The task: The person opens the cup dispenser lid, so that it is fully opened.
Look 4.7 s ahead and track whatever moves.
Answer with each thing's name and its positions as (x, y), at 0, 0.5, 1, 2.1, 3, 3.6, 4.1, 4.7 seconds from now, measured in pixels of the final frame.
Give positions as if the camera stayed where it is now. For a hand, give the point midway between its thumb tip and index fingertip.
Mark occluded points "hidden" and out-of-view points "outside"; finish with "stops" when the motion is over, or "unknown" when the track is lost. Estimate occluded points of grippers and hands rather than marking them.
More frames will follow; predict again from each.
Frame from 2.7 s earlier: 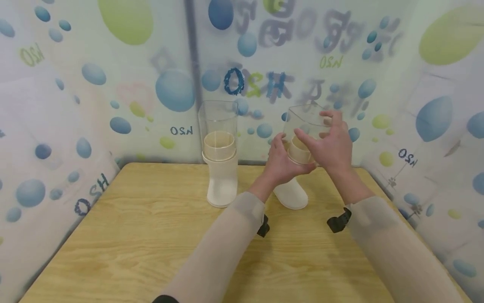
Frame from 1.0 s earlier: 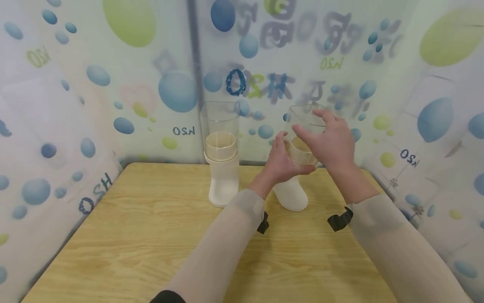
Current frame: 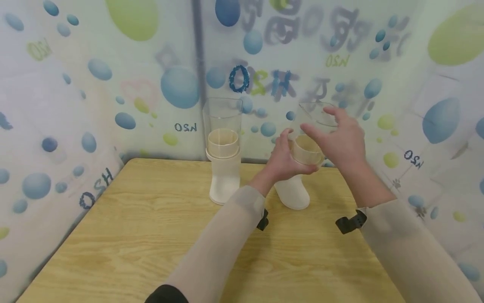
clear plastic dispenser lid: (315, 130) (313, 129) (314, 126) (369, 126) (364, 181) (359, 177) (356, 175) (356, 174)
right hand: (308, 115) (308, 118) (312, 115) (375, 115) (362, 166) (356, 165) (354, 162) (361, 159)

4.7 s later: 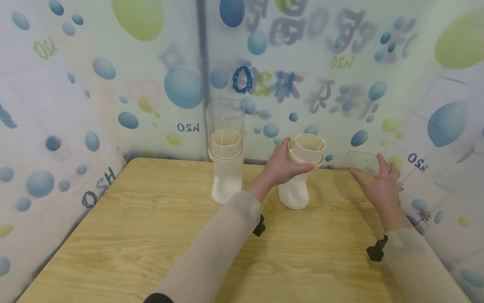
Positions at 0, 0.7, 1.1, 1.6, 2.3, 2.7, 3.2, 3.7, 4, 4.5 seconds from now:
left hand: (297, 150) (293, 151) (288, 169) (263, 185) (209, 156) (208, 137) (217, 131) (221, 140) (223, 144) (225, 149)
right hand: (364, 162) (356, 148) (338, 154) (307, 163) (268, 142) (242, 120) (222, 125) (225, 128) (227, 129) (229, 130)

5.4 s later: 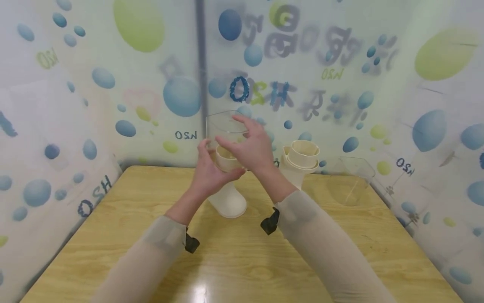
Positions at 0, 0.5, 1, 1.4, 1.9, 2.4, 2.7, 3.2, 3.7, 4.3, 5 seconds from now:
clear plastic dispenser lid: (228, 138) (229, 137) (224, 137) (225, 136) (229, 137) (227, 136) (232, 134) (241, 124) (262, 127) (282, 159) (323, 201)
right hand: (220, 125) (222, 124) (218, 123) (218, 124) (221, 122) (220, 125) (227, 120) (240, 111) (267, 118) (286, 149) (316, 191)

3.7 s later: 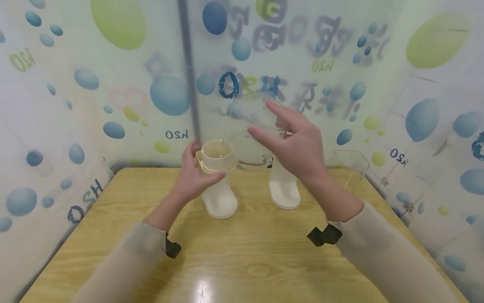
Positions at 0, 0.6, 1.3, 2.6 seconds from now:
clear plastic dispenser lid: (250, 125) (271, 157) (316, 197) (370, 206)
right hand: (254, 115) (274, 147) (308, 188) (369, 187)

